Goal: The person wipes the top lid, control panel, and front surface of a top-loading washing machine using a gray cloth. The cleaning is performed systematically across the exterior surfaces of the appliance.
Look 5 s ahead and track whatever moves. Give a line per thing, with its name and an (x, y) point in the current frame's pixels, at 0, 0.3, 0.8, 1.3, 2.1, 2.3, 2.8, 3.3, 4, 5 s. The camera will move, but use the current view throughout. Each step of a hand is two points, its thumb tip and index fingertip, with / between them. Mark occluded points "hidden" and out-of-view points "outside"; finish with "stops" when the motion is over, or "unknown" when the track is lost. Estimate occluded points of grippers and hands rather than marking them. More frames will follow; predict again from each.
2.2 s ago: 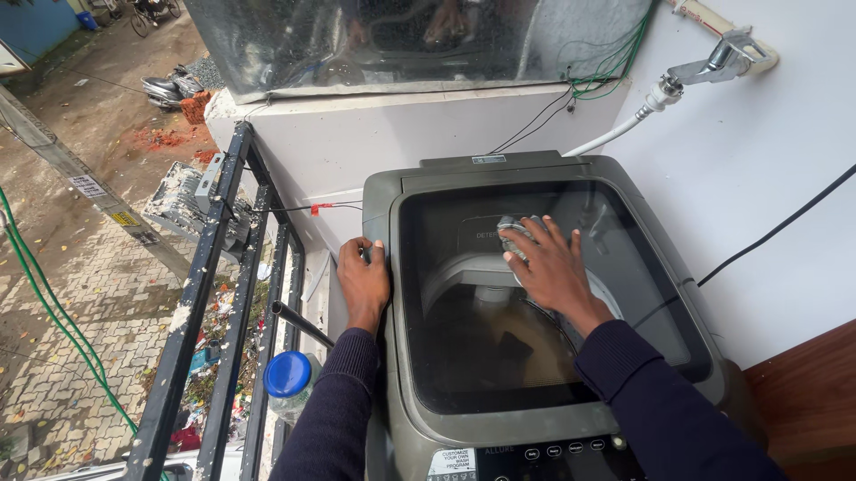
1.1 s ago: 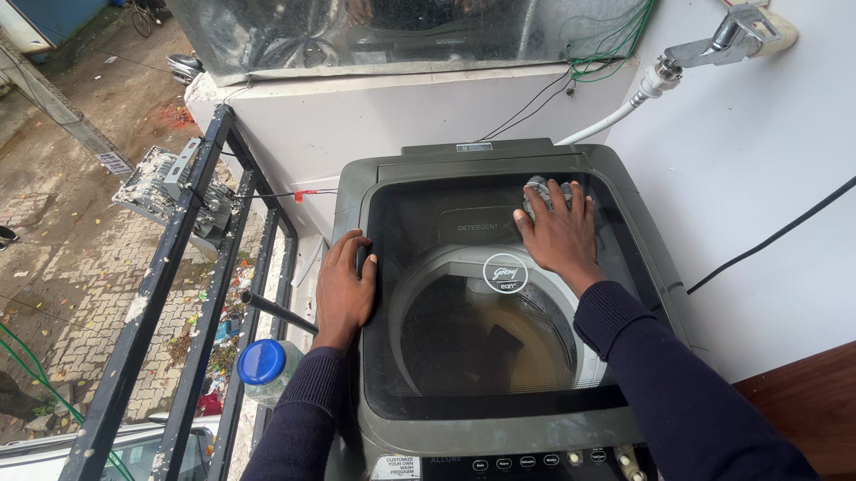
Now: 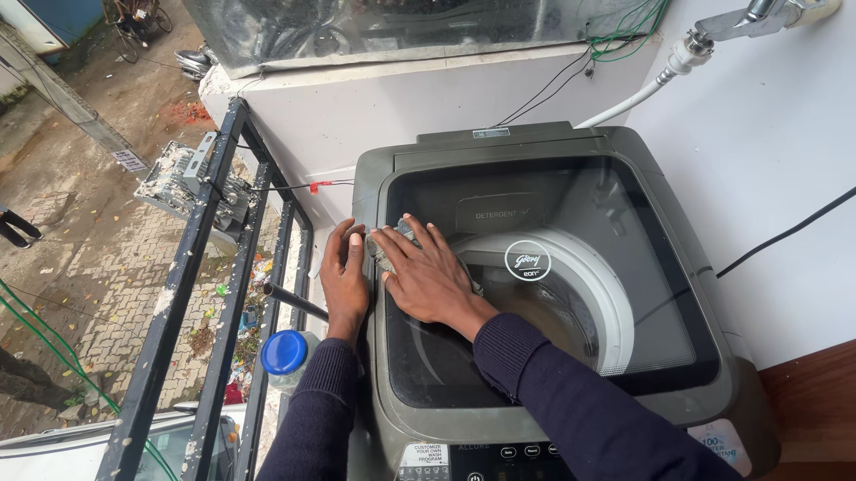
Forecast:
gray cleaning cloth: (403, 240) (385, 254) (420, 325) (418, 411) (462, 452) (452, 415) (527, 410) (634, 403) (576, 402) (589, 400)
left hand: (356, 234)/(353, 220) (341, 236)/(339, 229) (389, 262)/(373, 243) (412, 300)/(394, 250) (380, 343)/(367, 314) (406, 376)/(397, 345) (413, 385)/(410, 362) (413, 384)/(412, 364) (489, 385)/(480, 370) (489, 383)/(478, 366)
right hand: (387, 275)/(376, 234) (367, 288)/(362, 256) (360, 358)/(355, 328) (358, 448)/(349, 415) outside/(427, 463) (435, 462)/(428, 426) (504, 434)/(518, 404) (622, 410)/(632, 387) (563, 422)/(572, 395) (574, 426)/(581, 393)

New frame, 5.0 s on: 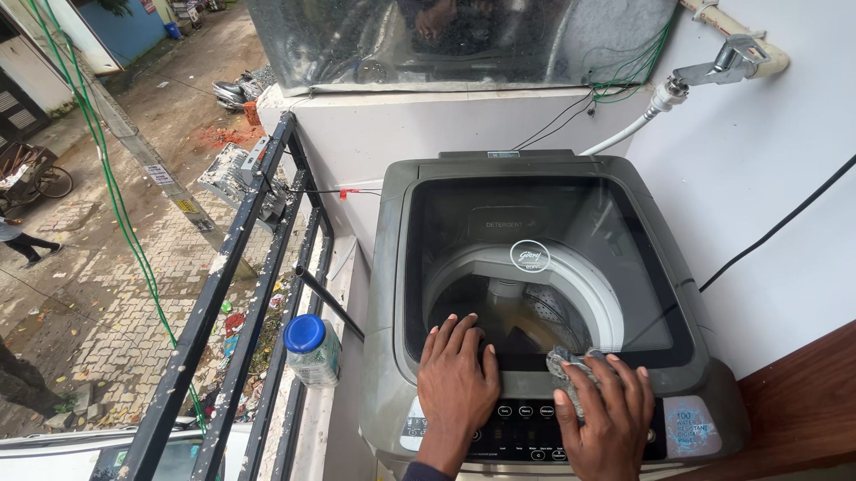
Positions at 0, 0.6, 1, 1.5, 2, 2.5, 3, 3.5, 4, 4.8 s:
gray cleaning cloth: (574, 373) (668, 363) (706, 355) (710, 390) (578, 417) (569, 378) (694, 358) (674, 288) (651, 235) (653, 257)
left hand: (487, 348)/(479, 337) (488, 346)/(481, 334) (489, 347)/(481, 335) (485, 346)/(478, 336) (484, 348)/(480, 335) (482, 349)/(482, 336) (540, 307)/(522, 275) (567, 292)/(543, 258) (566, 296)/(540, 263) (620, 242)/(594, 213)
right hand: (560, 392)/(568, 369) (662, 368)/(673, 355) (698, 357)/(714, 346) (680, 397)/(723, 388) (550, 435)/(580, 410) (552, 394)/(566, 370) (695, 348)/(706, 332) (668, 285)/(680, 267) (645, 238)/(660, 220) (642, 275)/(645, 248)

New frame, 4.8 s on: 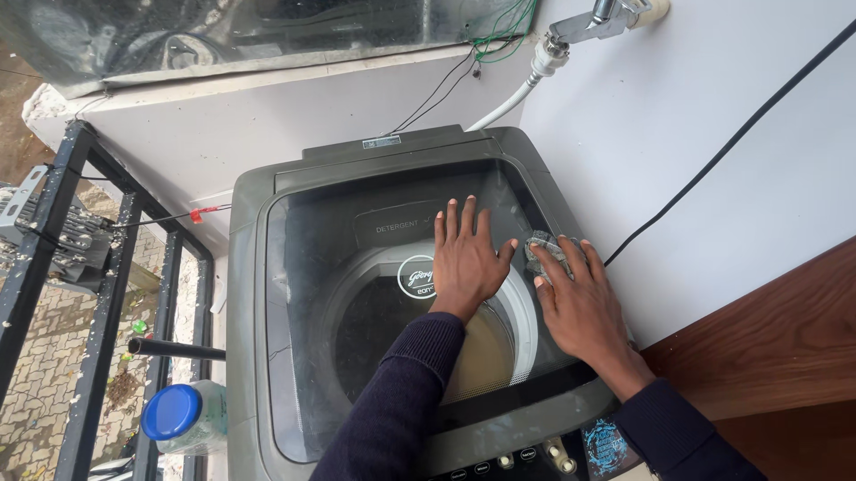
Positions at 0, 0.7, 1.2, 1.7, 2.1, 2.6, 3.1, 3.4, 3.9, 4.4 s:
gray cleaning cloth: (547, 255) (526, 201) (546, 236) (540, 210) (517, 171) (496, 141) (501, 136) (494, 143) (442, 142) (418, 135)
left hand: (512, 241)/(482, 209) (511, 242)/(483, 216) (503, 236)/(479, 211) (479, 188)/(460, 168) (479, 186)/(459, 165) (478, 185)/(457, 166) (467, 187)/(449, 165) (462, 188)/(453, 167) (310, 186)/(288, 171) (321, 180)/(275, 171)
right hand: (538, 279)/(538, 245) (519, 207)/(520, 183) (536, 251)/(544, 216) (536, 226)/(538, 193) (514, 180)/(515, 155) (492, 145)/(493, 128) (493, 145)/(503, 128) (484, 163)/(486, 142) (437, 150)/(433, 129) (414, 149)/(411, 128)

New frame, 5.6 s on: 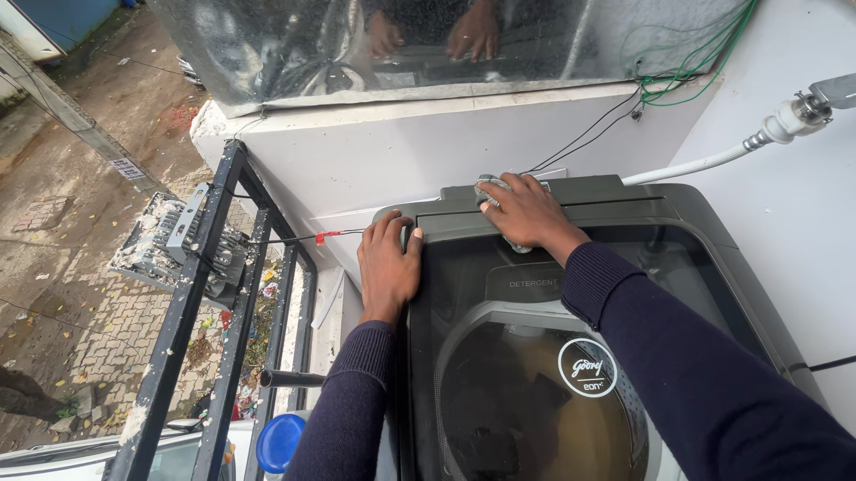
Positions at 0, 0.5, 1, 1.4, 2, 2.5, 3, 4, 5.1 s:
gray cleaning cloth: (496, 196) (461, 180) (421, 212) (401, 213) (391, 208) (396, 229) (387, 270) (395, 333) (391, 451)
left hand: (418, 233)/(408, 222) (425, 231)/(409, 220) (417, 223)/(399, 214) (405, 214)/(385, 208) (395, 212)/(368, 209) (358, 218)/(348, 221) (341, 254)/(344, 253) (354, 309)/(350, 297) (345, 423)/(363, 400)
right hand: (486, 209)/(485, 185) (450, 191)/(452, 169) (420, 241)/(414, 215) (402, 229)/(391, 208) (387, 231)/(376, 216) (387, 268)/(380, 255) (376, 314)/(369, 307) (381, 390)/(371, 373) outside

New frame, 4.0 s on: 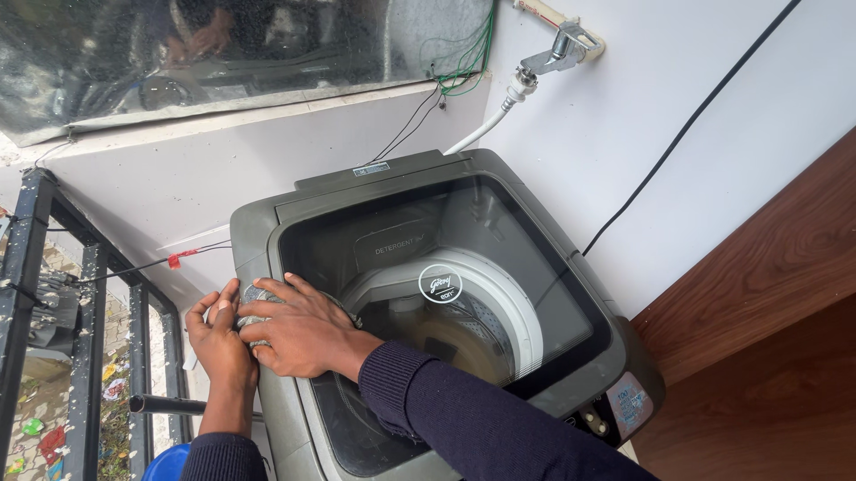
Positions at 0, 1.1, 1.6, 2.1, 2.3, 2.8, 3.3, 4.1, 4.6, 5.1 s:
gray cleaning cloth: (265, 303) (279, 396) (267, 367) (292, 411) (290, 445) outside outside (591, 441) (636, 415) (655, 389)
left hand: (221, 303)/(215, 294) (231, 400)/(247, 379) (236, 452)/(256, 432) (228, 456)/(242, 440) (203, 471)/(226, 446) outside/(292, 464) outside outside outside outside
right hand: (261, 355)/(248, 347) (276, 459)/(258, 447) (261, 417)/(244, 393) outside/(256, 456) outside outside outside (571, 470)/(568, 438) (618, 435)/(618, 404) (641, 403)/(647, 380)

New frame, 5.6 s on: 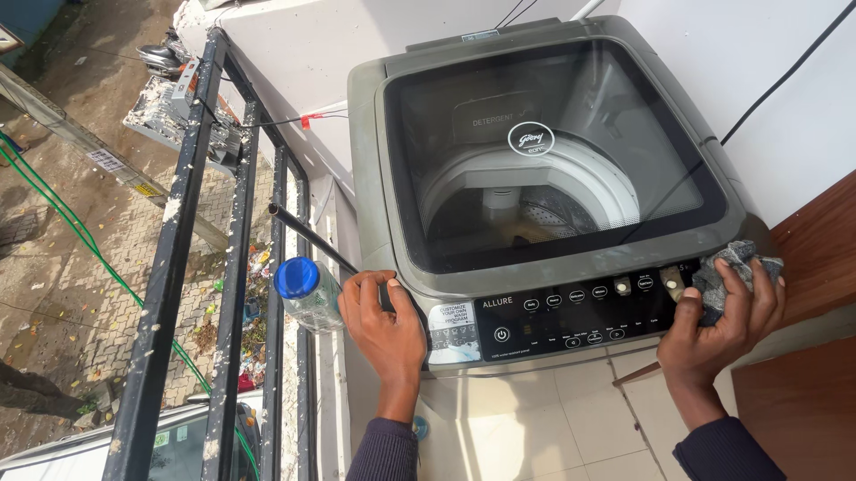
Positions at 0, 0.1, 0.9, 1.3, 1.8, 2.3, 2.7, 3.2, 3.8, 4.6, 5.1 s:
gray cleaning cloth: (733, 275) (723, 274) (650, 303) (642, 340) (582, 383) (500, 385) (705, 346) (783, 340) (496, 403) (694, 389) (834, 350)
left hand: (393, 285)/(394, 280) (397, 283)/(398, 279) (403, 369)/(394, 330) (393, 365)/(388, 328) (413, 370)/(401, 345) (419, 373)/(417, 361) (427, 380)/(416, 373) (428, 384)/(415, 379) (424, 390)/(410, 381) (416, 389)/(412, 384) (416, 388)/(364, 373)
right hand: (693, 292)/(709, 268) (687, 290)/(701, 267) (631, 320)/(638, 300) (627, 361)/(633, 338) (537, 381)/(543, 379) (472, 390)/(466, 404) (652, 349)/(697, 332) (728, 335)/(780, 327) (458, 412)/(447, 413) (641, 390)/(679, 370) (799, 353)/outside

